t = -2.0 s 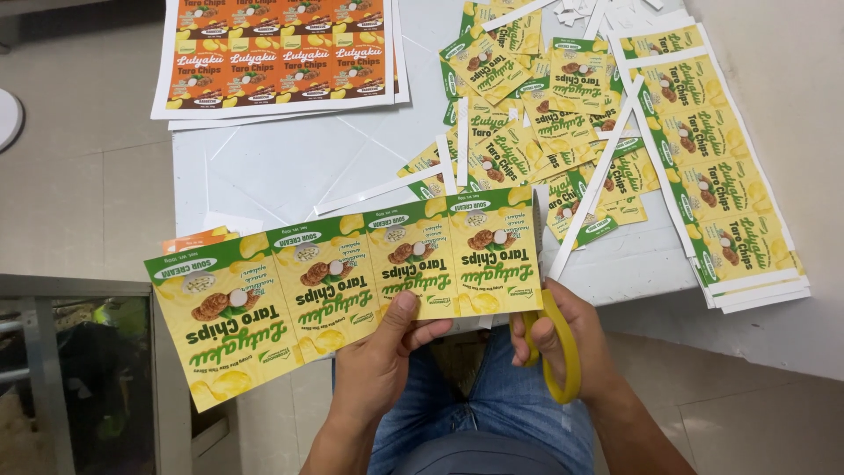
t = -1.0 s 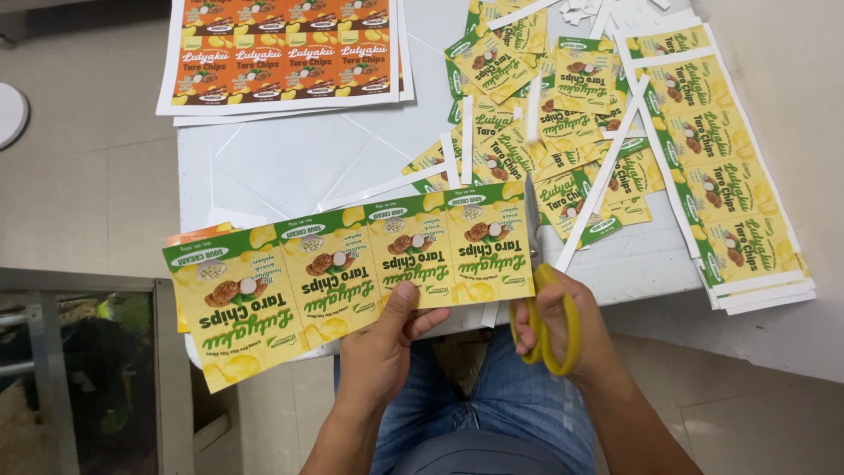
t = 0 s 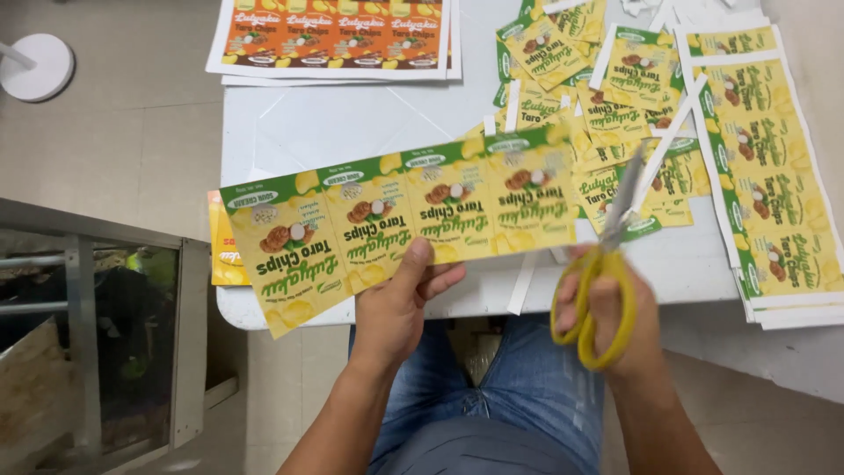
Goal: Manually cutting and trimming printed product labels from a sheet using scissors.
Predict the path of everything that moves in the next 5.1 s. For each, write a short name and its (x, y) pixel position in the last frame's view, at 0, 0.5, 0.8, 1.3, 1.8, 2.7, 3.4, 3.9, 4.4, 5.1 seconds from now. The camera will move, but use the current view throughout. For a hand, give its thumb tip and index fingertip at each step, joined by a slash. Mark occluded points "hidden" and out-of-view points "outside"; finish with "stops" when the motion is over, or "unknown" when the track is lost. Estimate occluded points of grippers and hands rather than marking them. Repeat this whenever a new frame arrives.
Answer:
yellow-handled scissors: (607, 253) (531, 300) (535, 301) (534, 302) (532, 301) (532, 302) (543, 300) (545, 299) (551, 296) (540, 278)
strip of yellow-green taro chips labels: (402, 222) (423, 209) (429, 215) (428, 219) (427, 221) (429, 223) (448, 246) (450, 243) (446, 259) (411, 261)
single yellow-green taro chips label: hidden hidden hidden hidden hidden hidden hidden hidden (584, 228) (566, 219)
left hand: (424, 255)/(432, 249) (452, 232)/(471, 244) (456, 236)/(469, 237) (456, 241)/(468, 240) (455, 243)/(470, 243) (456, 243)/(473, 247) (467, 265)/(483, 268) (470, 264)/(492, 275) (476, 277)/(498, 287) (470, 274)/(492, 285)
right hand: (606, 266)/(564, 256) (543, 341)/(496, 296) (549, 340)/(500, 295) (547, 342)/(500, 294) (541, 340)/(500, 297) (526, 341)/(502, 303) (544, 336)/(505, 297) (540, 334)/(508, 298) (553, 332)/(519, 316) (541, 306)/(518, 315)

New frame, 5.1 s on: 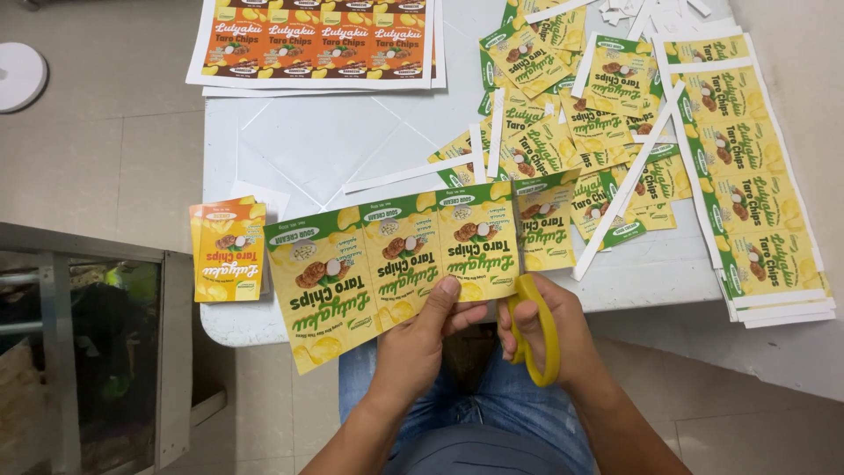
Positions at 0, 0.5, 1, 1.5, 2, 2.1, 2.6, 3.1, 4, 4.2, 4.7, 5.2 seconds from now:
yellow-handled scissors: (524, 281) (547, 260) (508, 341) (508, 317) (508, 316) (508, 316) (509, 315) (513, 309) (523, 304) (521, 303) (520, 297) (516, 278)
strip of yellow-green taro chips labels: (393, 268) (418, 265) (411, 192) (442, 212) (443, 213) (442, 213) (449, 223) (458, 233) (467, 251) (465, 251) (461, 256) (432, 252)
single yellow-green taro chips label: (546, 222) (550, 106) stops
single yellow-green taro chips label: hidden hidden hidden hidden hidden hidden hidden hidden (552, 232) (549, 232) (543, 233) (535, 217)
left hand: (453, 279)/(476, 289) (448, 296)/(446, 281) (428, 227)/(461, 247) (450, 246)/(476, 255) (450, 248)/(473, 252) (450, 249)/(475, 254) (455, 258)/(479, 267) (462, 268)/(490, 285) (469, 287)/(470, 273) (470, 287)/(474, 280) (468, 289)/(469, 275) (468, 277)/(468, 263)
right hand: (524, 309)/(503, 318) (504, 294)/(515, 282) (520, 384)/(475, 332) (515, 356)/(478, 318) (509, 353)/(480, 318) (507, 355)/(480, 320) (520, 354)/(478, 317) (516, 345)/(481, 321) (526, 341)/(493, 328) (520, 340)/(489, 323) (519, 335)/(496, 330) (498, 298)/(503, 316)

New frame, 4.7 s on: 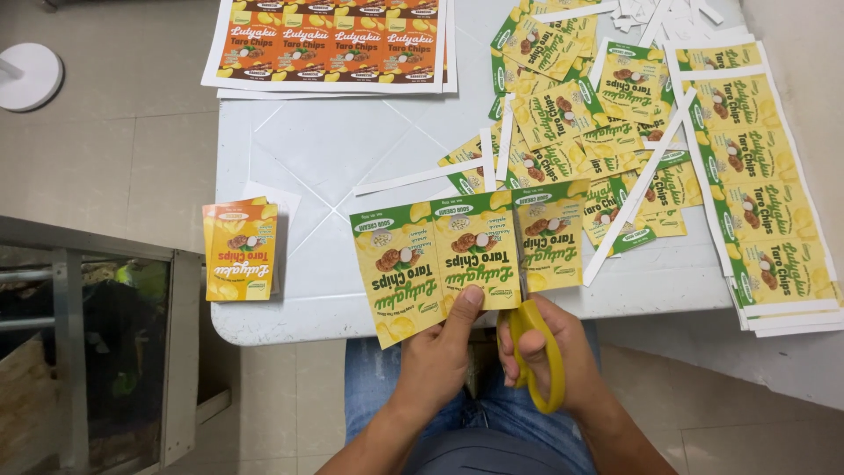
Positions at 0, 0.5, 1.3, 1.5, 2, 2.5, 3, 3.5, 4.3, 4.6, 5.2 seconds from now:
yellow-handled scissors: (526, 301) (522, 281) (587, 224) (582, 217) (588, 172) (559, 175) (549, 177) (597, 153) (594, 224) (587, 259) (563, 253)
strip of yellow-green taro chips labels: (468, 259) (439, 254) (428, 279) (423, 265) (427, 264) (441, 276) (421, 272) (358, 255) (478, 235) (479, 224) (481, 214)
single yellow-green taro chips label: (550, 237) (543, 222) hidden hidden hidden hidden hidden (532, 247) (543, 146) stops
left hand: (475, 291)/(476, 278) (475, 279)/(475, 266) (458, 318)/(451, 287) (453, 303)/(449, 279) (443, 308)/(433, 260) (441, 318)/(450, 271) (424, 311)/(431, 258) (372, 298)/(372, 254) (445, 264)/(455, 262) (446, 252)/(456, 250) (454, 244)/(460, 241)
right hand: (526, 338)/(502, 333) (504, 301)/(508, 320) (550, 222)/(555, 222) (515, 249)/(553, 217) (530, 235)/(578, 163) (539, 253)/(532, 179) (528, 248)/(521, 190) (558, 209)/(571, 170) (549, 267)/(562, 230) (575, 288)/(559, 262) (509, 283)/(527, 251)

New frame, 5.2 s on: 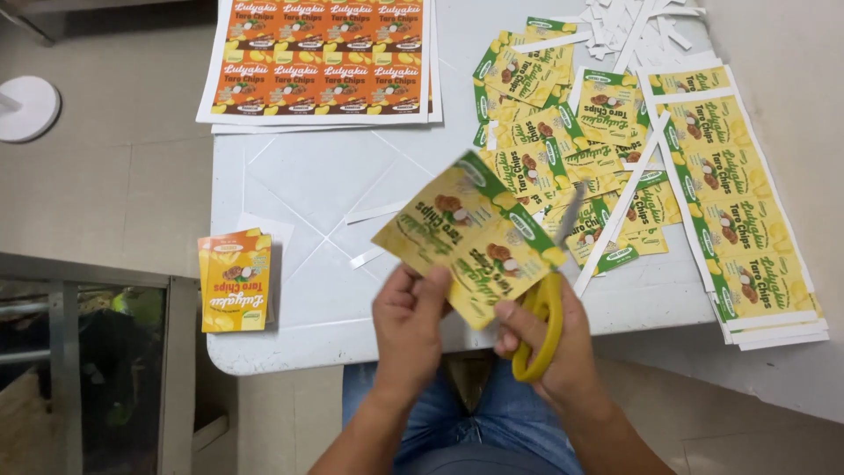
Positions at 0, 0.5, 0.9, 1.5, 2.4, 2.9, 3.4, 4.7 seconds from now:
yellow-handled scissors: (549, 274) (532, 345) (526, 344) (527, 342) (526, 343) (527, 341) stops
strip of yellow-green taro chips labels: (468, 239) (434, 217) (436, 221) (441, 228) (443, 230) (442, 229) (441, 229) (452, 252)
left hand: (442, 270)/(448, 265) (400, 236)/(407, 244) (399, 242)/(403, 249) (403, 247)/(410, 252) (405, 249)/(412, 254) (406, 247)/(413, 253) (406, 247)/(412, 254) (418, 264)/(424, 268)
right hand: (498, 305)/(514, 272) (548, 389)/(496, 335) (538, 386)/(493, 336) (536, 384)/(495, 335) (532, 387)/(497, 338) (524, 381)/(496, 338) (524, 381)/(497, 338) (517, 378)/(495, 334)

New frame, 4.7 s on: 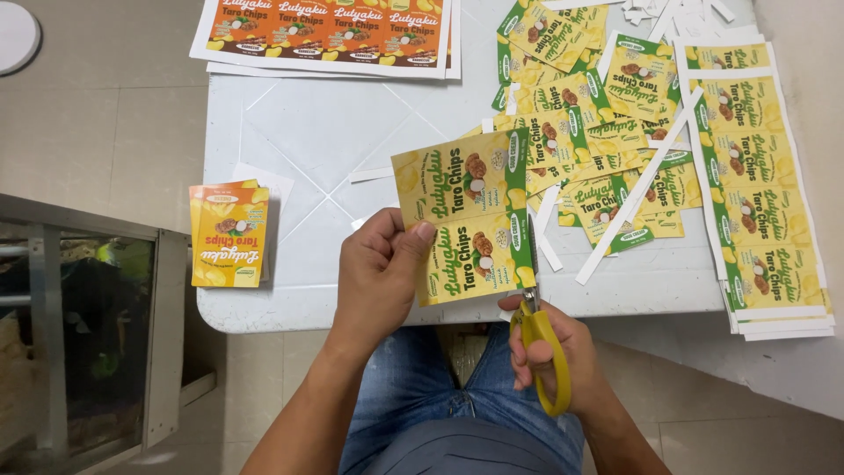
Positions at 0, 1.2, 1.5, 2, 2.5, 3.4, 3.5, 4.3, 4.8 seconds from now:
yellow-handled scissors: (534, 310) (544, 306) (550, 307) (555, 311) (558, 328) (559, 329) (559, 329) (601, 271) (587, 244)
strip of yellow-green taro chips labels: (467, 216) (479, 239) (486, 247) (489, 252) (491, 256) (492, 272) (491, 271) (465, 259) (458, 241)
left hand: (429, 226)/(435, 232) (442, 244)/(451, 245) (447, 251)/(453, 257) (450, 256)/(455, 263) (451, 260)/(456, 271) (452, 274)/(459, 281) (452, 274)/(458, 283) (431, 262)/(440, 275) (440, 269)/(440, 257)
right hand: (522, 351)/(499, 306) (535, 346)/(508, 308) (546, 345)/(509, 311) (546, 341)/(510, 307) (528, 333)/(511, 305) (514, 327)/(508, 283) (512, 334)/(509, 281) (654, 286)/(547, 256) (534, 287)/(549, 238)

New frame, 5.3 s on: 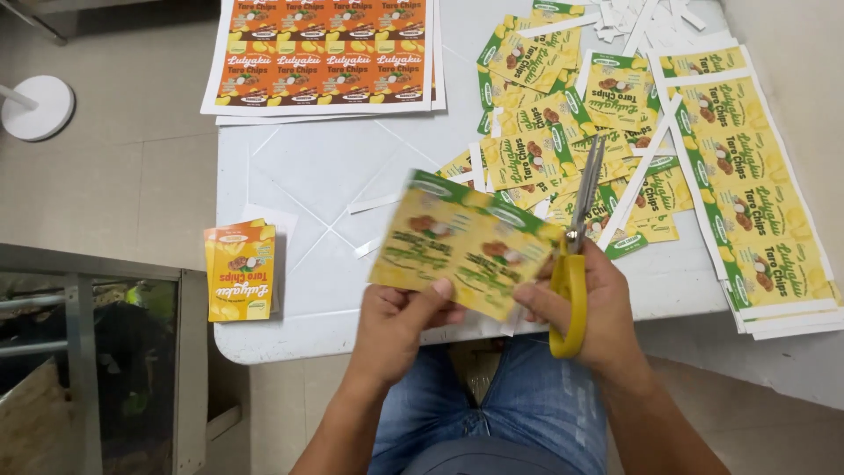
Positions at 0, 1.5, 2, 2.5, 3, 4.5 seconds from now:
yellow-handled scissors: (574, 251) (518, 327) (520, 325) (520, 323) (520, 323) (529, 322)
strip of yellow-green taro chips labels: (464, 245) (500, 216) (502, 215) (501, 215) (502, 216) (517, 260)
left hand: (449, 276)/(453, 282) (473, 262)/(479, 268) (475, 262)/(483, 261) (476, 263)/(482, 258) (475, 263)/(483, 262) (486, 299)/(495, 300)
right hand: (518, 295)/(541, 253) (528, 369)/(484, 319) (523, 364)/(487, 311) (503, 360)/(489, 313) (519, 366)/(488, 316) (530, 358)/(496, 334)

